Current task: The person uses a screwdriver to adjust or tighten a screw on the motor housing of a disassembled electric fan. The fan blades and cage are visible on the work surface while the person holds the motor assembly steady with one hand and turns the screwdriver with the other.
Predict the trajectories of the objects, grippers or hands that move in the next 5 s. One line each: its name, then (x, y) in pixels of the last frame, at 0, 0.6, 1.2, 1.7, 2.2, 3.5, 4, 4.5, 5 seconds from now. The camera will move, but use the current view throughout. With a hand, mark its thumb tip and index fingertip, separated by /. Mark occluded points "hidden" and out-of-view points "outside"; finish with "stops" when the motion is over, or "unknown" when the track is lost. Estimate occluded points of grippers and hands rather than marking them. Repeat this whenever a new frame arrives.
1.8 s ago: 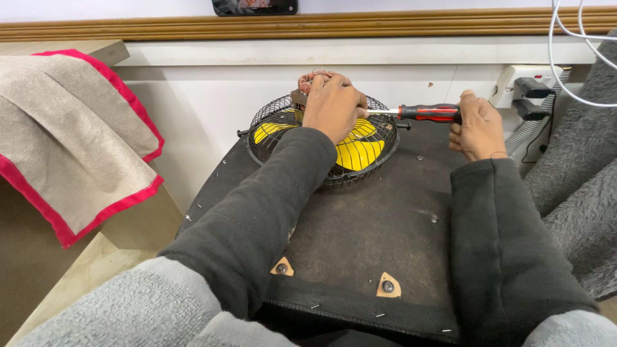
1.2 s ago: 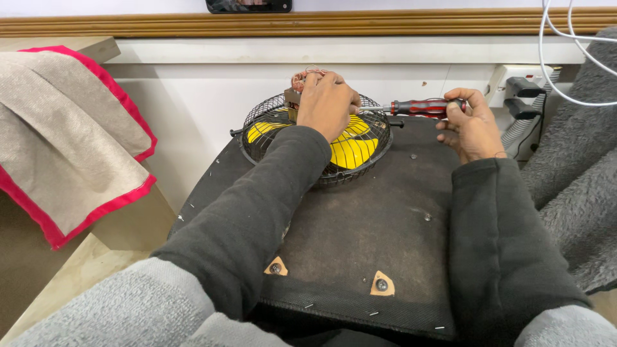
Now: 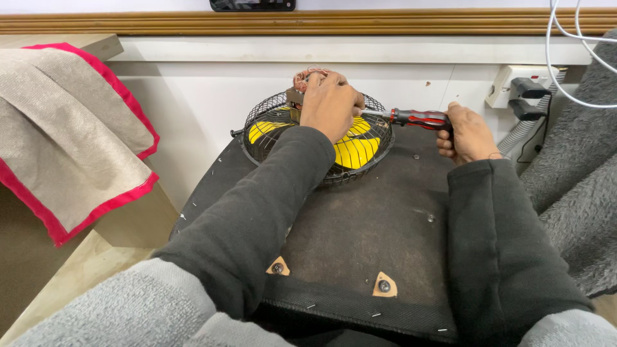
left hand: (358, 110)/(360, 105) (358, 108)/(361, 106) (355, 110)/(357, 105) (355, 107)/(357, 108) (349, 111)/(357, 109) (346, 104)/(353, 104) (345, 104)/(350, 107) (346, 106)/(351, 107) (354, 112)/(352, 111)
right hand: (452, 103)/(447, 120) (464, 95)/(456, 113) (456, 108)/(459, 91) (458, 105)/(448, 100) (453, 113)/(456, 104) (460, 103)/(443, 111) (454, 101)/(439, 108) (451, 104)/(447, 108) (454, 109)/(445, 110)

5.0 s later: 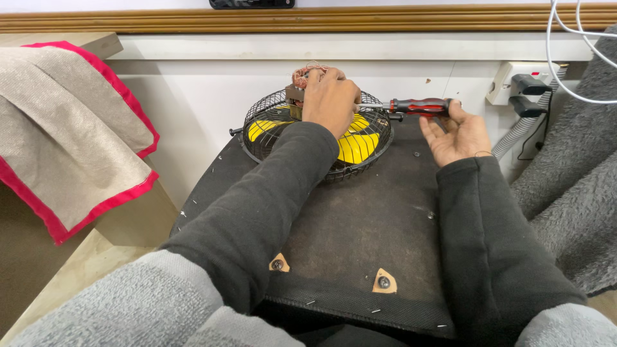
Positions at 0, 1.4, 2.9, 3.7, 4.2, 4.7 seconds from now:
left hand: (356, 105)/(354, 105) (352, 107)/(355, 106) (368, 107)/(360, 103) stops
right hand: (456, 103)/(447, 104) (457, 95)/(450, 99) (459, 98)/(445, 104) (460, 93)/(450, 90) (451, 99)/(455, 84) (456, 94)/(452, 88)

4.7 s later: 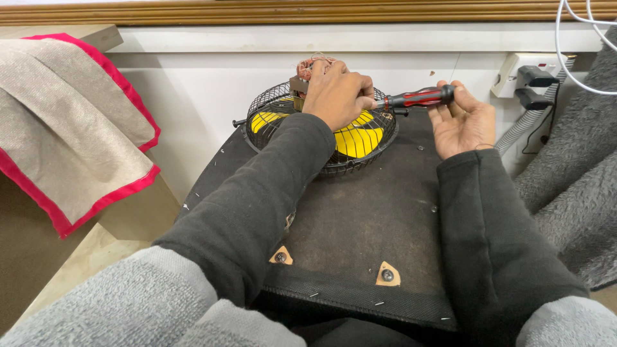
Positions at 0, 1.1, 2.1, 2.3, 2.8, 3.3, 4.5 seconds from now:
left hand: (375, 105)/(366, 102) (379, 101)/(365, 100) (379, 103)/(367, 103) (377, 102)/(366, 104) (366, 99)/(367, 102) (363, 100)/(365, 102) (362, 101)/(362, 103)
right hand: (460, 90)/(456, 84) (451, 94)/(440, 94) (454, 95)/(446, 104) (452, 97)/(442, 109) (462, 98)/(448, 100) (469, 91)/(449, 101) (457, 99)/(450, 88)

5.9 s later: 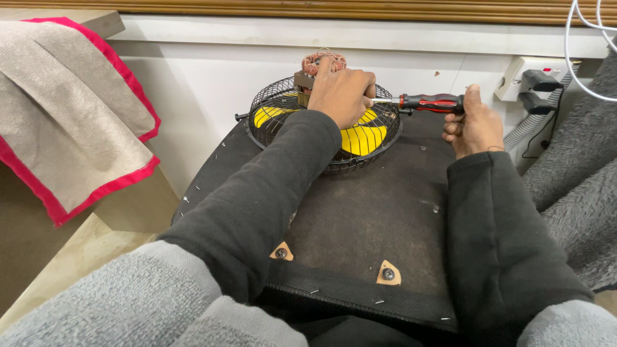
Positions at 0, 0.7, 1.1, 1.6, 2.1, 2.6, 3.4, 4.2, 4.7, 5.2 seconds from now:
right hand: (476, 84)/(458, 103) (472, 96)/(465, 89) (466, 101)/(467, 87) (467, 98)/(466, 86) (471, 95)/(465, 90) (465, 97)/(464, 85) (470, 99)/(468, 86) (461, 95)/(461, 83) (467, 92)/(463, 84) (470, 96)/(464, 89)

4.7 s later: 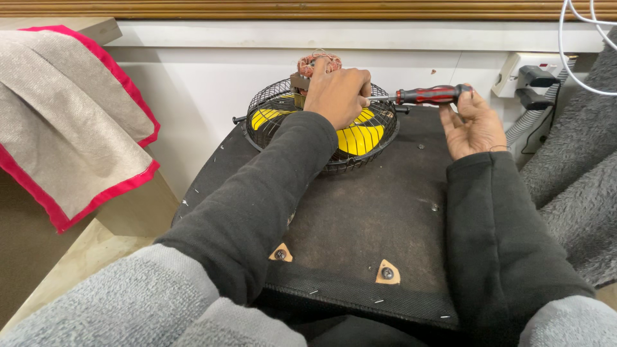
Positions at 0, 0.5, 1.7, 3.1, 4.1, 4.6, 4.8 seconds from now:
right hand: (463, 91)/(460, 83) (466, 94)/(460, 88) (462, 96)/(458, 93) (469, 88)/(463, 88) (467, 89)/(446, 113) (476, 91)/(455, 111) (465, 95)/(450, 103)

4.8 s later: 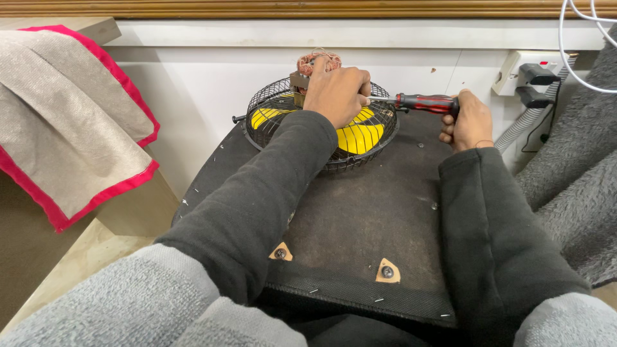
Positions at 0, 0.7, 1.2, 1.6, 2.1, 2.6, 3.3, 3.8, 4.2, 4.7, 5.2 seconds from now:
right hand: (464, 93)/(450, 101) (460, 93)/(453, 111) (465, 100)/(446, 113) (467, 99)/(452, 95) (461, 101)/(446, 104) (458, 99)/(446, 100) (463, 96)/(457, 92) (458, 98)/(450, 106) (461, 101)/(448, 118) stops

